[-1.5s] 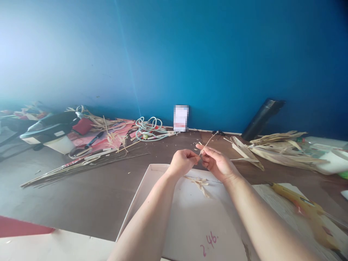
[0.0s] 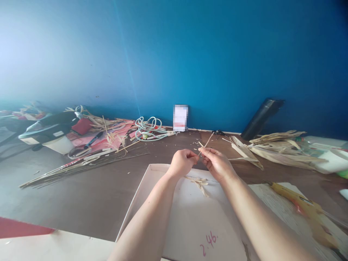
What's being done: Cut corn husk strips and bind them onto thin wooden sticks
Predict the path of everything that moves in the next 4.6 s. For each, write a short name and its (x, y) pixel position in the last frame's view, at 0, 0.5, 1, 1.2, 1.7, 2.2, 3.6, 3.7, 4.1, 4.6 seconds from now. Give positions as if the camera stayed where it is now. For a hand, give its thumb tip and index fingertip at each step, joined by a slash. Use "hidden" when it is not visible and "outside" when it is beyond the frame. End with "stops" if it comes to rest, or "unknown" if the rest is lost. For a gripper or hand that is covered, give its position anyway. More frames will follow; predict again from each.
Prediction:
right hand: (201, 148)/(201, 150) (205, 146)/(201, 146) (206, 145)/(207, 149) (207, 145)/(212, 153) (208, 146)/(205, 144) (212, 142)/(207, 144) (201, 149)/(199, 150) (204, 147)/(198, 148) (200, 151)/(198, 151) (201, 150)/(201, 153)

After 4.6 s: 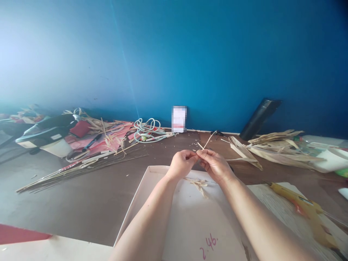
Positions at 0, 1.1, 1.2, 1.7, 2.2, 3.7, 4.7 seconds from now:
right hand: (199, 151)/(200, 154) (202, 149)/(204, 153) (202, 148)/(203, 151) (206, 146)/(203, 148) (208, 145)/(205, 148) (209, 144)/(203, 143) (206, 146)/(202, 145)

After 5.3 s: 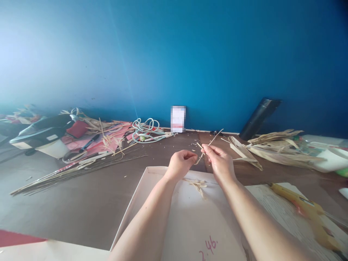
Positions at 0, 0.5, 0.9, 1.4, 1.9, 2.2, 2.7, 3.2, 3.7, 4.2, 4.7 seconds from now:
left hand: (197, 157)/(197, 158) (202, 160)/(200, 159) (203, 161)/(199, 160) (190, 159)/(190, 163) (189, 161)/(189, 162) (197, 155)/(197, 156) (198, 158)/(199, 161) (195, 152)/(198, 160) (193, 149)/(196, 163) (193, 152)/(195, 155) (193, 156)/(195, 155)

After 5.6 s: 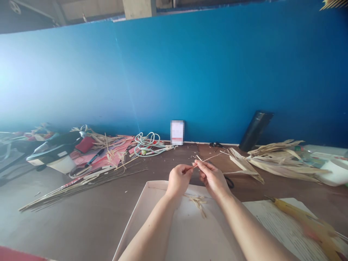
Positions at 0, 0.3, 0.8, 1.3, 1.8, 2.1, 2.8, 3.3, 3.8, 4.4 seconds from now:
thin twisted corn husk strip: (202, 162) (201, 162) (200, 162) (201, 162) (200, 163) (198, 161) (191, 159) (197, 160) (199, 161) (200, 161)
left hand: (192, 169)/(194, 169) (192, 169)/(195, 171) (192, 173)/(193, 174) (193, 174)/(192, 176) (193, 174)/(194, 177) (190, 173)/(191, 175) (187, 167)/(188, 170) (190, 170)/(191, 173) stops
right hand: (199, 162)/(196, 161) (199, 163)/(195, 162) (197, 165)/(195, 166) (197, 164)/(197, 168) (199, 163)/(195, 161) (199, 159)/(195, 158) (196, 159)/(190, 158) (196, 160)/(194, 163) (199, 159)/(197, 160) (201, 158)/(198, 158)

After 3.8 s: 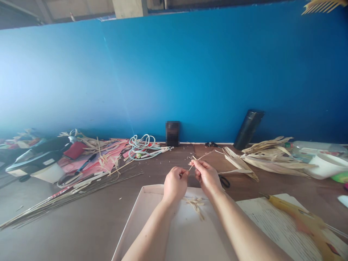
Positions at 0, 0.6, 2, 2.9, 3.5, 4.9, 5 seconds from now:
thin twisted corn husk strip: (195, 162) (196, 162) (195, 162) (192, 164) (190, 170) (185, 170) (185, 169)
left hand: (186, 172)/(187, 176) (187, 173)/(188, 176) (187, 172)/(188, 173) (183, 170)/(184, 169) (187, 171)/(190, 171) (182, 168)/(184, 169) (182, 168)/(184, 169)
right hand: (195, 160)/(193, 161) (197, 159)/(194, 159) (195, 161)/(192, 162) (192, 165)/(190, 161) (192, 171)/(186, 165) (188, 169)/(185, 169) (188, 169)/(186, 168)

